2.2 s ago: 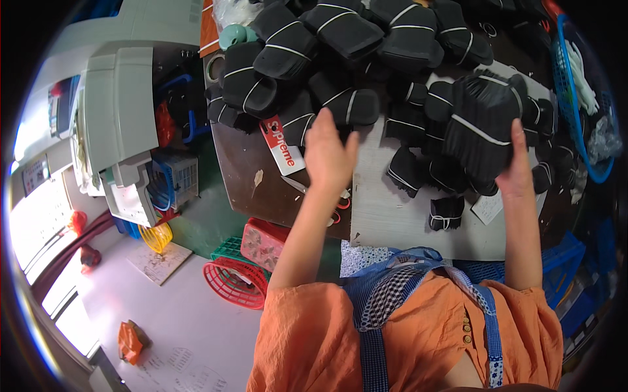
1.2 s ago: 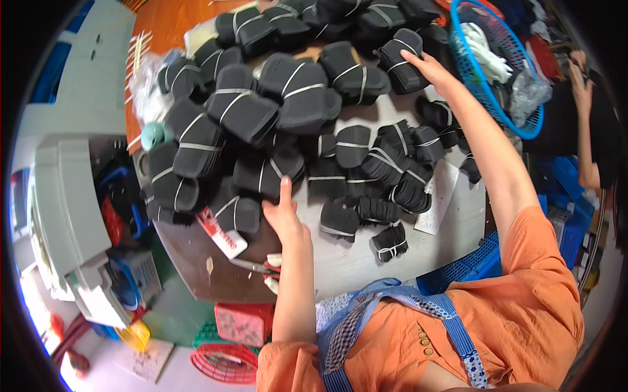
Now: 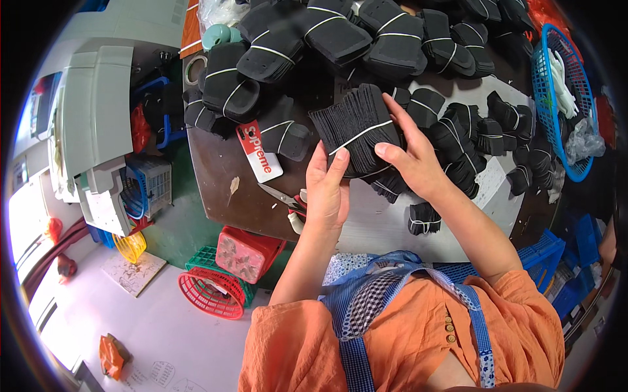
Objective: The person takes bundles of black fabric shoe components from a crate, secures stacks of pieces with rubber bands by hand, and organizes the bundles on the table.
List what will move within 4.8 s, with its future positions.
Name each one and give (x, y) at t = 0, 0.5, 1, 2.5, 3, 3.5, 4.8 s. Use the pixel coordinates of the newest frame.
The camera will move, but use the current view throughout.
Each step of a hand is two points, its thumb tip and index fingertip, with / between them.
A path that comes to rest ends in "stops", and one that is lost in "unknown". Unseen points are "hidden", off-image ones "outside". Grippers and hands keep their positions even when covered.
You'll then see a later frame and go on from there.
banded black fabric bundle: (356, 130) (491, 85) (497, 51) hidden hidden hidden hidden
banded black fabric bundle: hidden hidden hidden hidden (432, 286) (479, 304) (492, 55)
left hand: (343, 148)/(339, 127) (324, 152)/(294, 124) (293, 138)/(252, 139) (444, 180)/(448, 162) (461, 283)/(470, 284) (480, 310)/(485, 293) (492, 54)/(486, 44)
right hand: (377, 149)/(383, 102) (476, 109)/(498, 76) (490, 63)/(505, 42) (453, 288)/(461, 285) (424, 290)/(438, 292) (484, 306)/(484, 299) (479, 285)/(484, 279)

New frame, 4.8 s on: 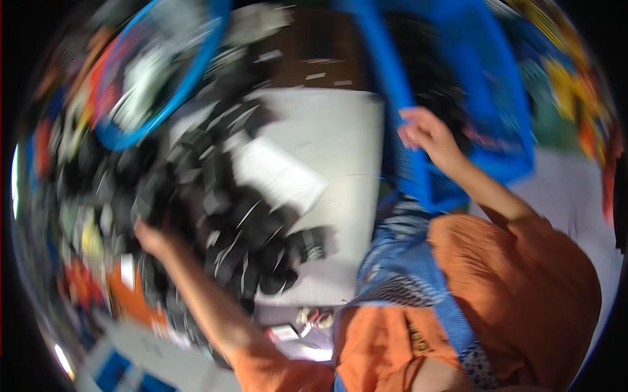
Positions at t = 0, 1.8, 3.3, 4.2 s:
left hand: (153, 204)/(150, 202) (406, 161)/(391, 130) (195, 204)/(174, 201) (434, 145)/(431, 119)
right hand: (415, 131)/(409, 116) (435, 181)/(425, 111) (441, 146)/(440, 137) (462, 105)/(463, 88)

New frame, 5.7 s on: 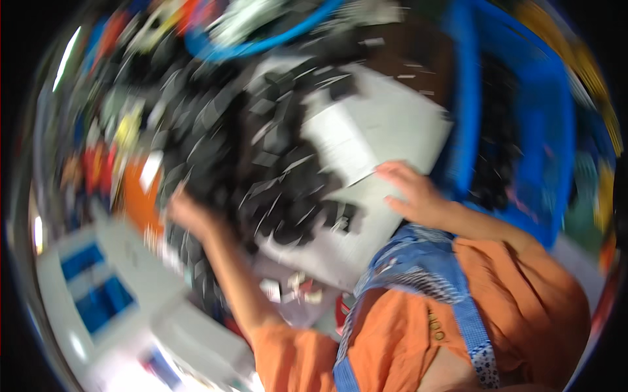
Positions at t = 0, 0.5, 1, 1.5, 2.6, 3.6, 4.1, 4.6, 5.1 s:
banded black fabric bundle: hidden hidden (486, 151) (498, 158) (254, 168) (164, 174) hidden hidden hidden
left hand: (185, 194)/(175, 191) (167, 181)/(151, 180) (455, 191)/(466, 171) (491, 154)/(486, 127) (276, 191)/(268, 170) (160, 180)/(157, 189) (328, 119)/(328, 102) (446, 138)/(450, 108) (451, 138)/(458, 112)
right hand: (383, 204)/(369, 174) (476, 196)/(476, 186) (477, 162)/(477, 156) (508, 172)/(501, 138) (300, 198)/(249, 180) (405, 172)/(391, 153) (441, 174)/(440, 156) (477, 187)/(476, 176) (495, 148)/(494, 135)

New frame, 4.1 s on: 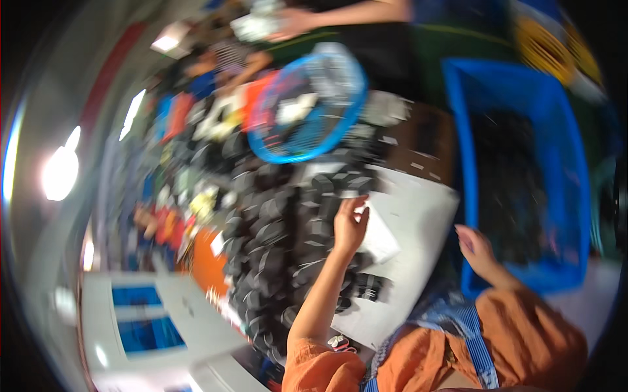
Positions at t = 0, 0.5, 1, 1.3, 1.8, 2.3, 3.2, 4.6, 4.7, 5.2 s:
banded black fabric bundle: hidden hidden (525, 203) (507, 219) (496, 259) (516, 256) (395, 220) hidden hidden hidden
banded black fabric bundle: hidden hidden hidden (504, 203) (498, 217) (484, 196) (375, 196) hidden hidden hidden
left hand: (362, 211)/(361, 197) (466, 210)/(464, 182) (468, 209)/(469, 185) (504, 229)/(490, 214) (494, 236)/(494, 241) (517, 237)/(516, 233) (303, 240)/(286, 232) (474, 230)/(481, 217) (477, 236)/(483, 227) (476, 244)/(480, 238)
right hand: (461, 243)/(457, 227) (511, 247)/(511, 237) (530, 201)/(528, 189) (509, 225)/(506, 209) (495, 223)/(505, 215) (487, 202)/(486, 184) (383, 199)/(371, 173) (512, 283)/(511, 280) (520, 270)/(519, 268) (509, 258)/(508, 250)

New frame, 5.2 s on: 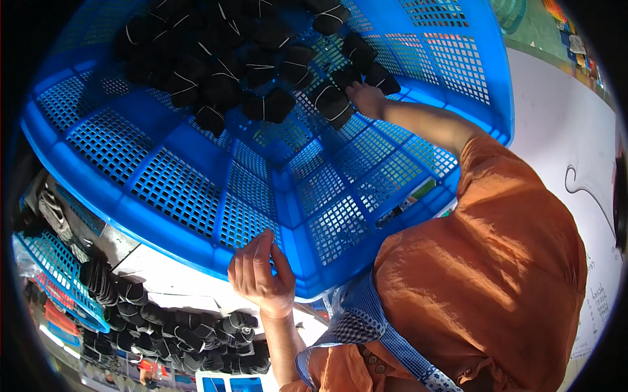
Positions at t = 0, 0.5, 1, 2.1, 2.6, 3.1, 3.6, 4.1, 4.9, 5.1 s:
banded black fabric bundle: (332, 104) (325, 102) (213, 264) (192, 381) (170, 385) (138, 354) hidden hidden hidden hidden
banded black fabric bundle: hidden hidden hidden hidden hidden hidden hidden outside (181, 261) (176, 311)
left hand: (267, 243)/(265, 233) (273, 245)/(270, 237) (269, 240)/(197, 222) (208, 362)/(187, 348) (172, 377)/(169, 378) (136, 341)/(133, 355) (189, 240)/(154, 227) (217, 223)/(190, 205) (210, 314)/(170, 253) (202, 337)/(172, 300)
right hand: (355, 104)/(347, 93) (323, 122)/(327, 88) (249, 215)/(226, 145) (205, 348)/(169, 340) (215, 244)/(200, 244) (215, 260)/(207, 260) (242, 155)/(225, 149) outside (164, 237)/(167, 219) (199, 333)/(181, 279)

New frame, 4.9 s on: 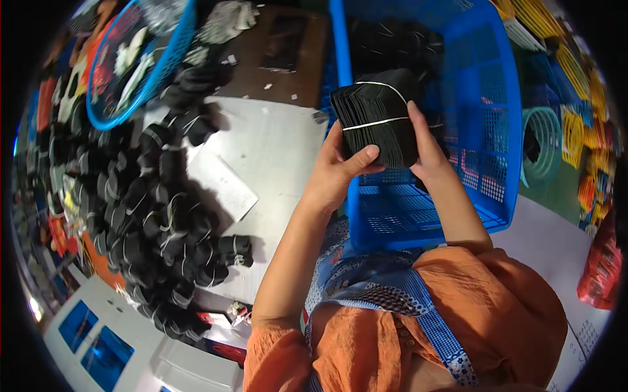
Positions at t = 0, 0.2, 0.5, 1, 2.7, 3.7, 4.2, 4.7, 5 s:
banded black fabric bundle: (378, 121) (324, 137) (261, 169) (171, 207) hidden hidden hidden hidden hidden
banded black fabric bundle: hidden hidden hidden hidden hidden (582, 140) (582, 140) (433, 116) (451, 113)
left hand: (380, 148)/(363, 115) (323, 167)/(311, 136) (258, 199)/(254, 170) (182, 243)/(166, 214) (138, 82)/(175, 39) unknown
right hand: (410, 103)/(378, 106) (336, 158)/(346, 131) (270, 185)/(289, 159) (199, 232)/(180, 185) unknown

